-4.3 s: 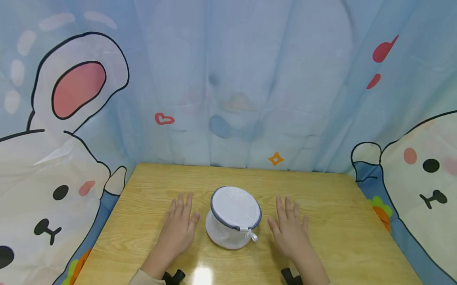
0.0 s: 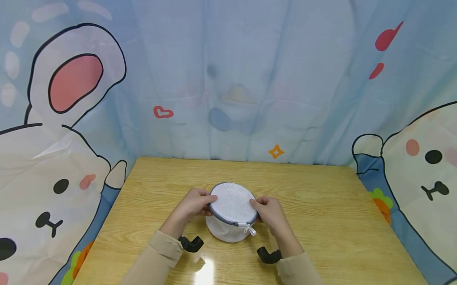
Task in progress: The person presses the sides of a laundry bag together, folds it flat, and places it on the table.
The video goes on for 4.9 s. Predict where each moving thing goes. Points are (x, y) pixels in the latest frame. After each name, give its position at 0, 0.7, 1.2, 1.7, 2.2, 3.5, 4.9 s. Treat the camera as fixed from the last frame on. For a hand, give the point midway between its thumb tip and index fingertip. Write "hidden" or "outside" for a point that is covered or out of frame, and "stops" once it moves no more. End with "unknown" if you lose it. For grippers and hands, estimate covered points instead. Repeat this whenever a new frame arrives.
left hand: (230, 198) (228, 201) (227, 201) (232, 202) (232, 204) (231, 208) (232, 211)
right hand: (263, 201) (261, 204) (261, 203) (262, 203) (262, 206) (261, 208) (259, 210)

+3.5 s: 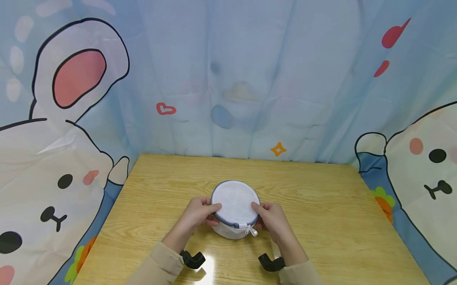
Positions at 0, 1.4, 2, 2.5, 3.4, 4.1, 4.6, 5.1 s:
left hand: (233, 205) (235, 208) (240, 182) (249, 191) (247, 196) (246, 198) unknown
right hand: (263, 206) (261, 207) (263, 186) (251, 195) (250, 199) unknown

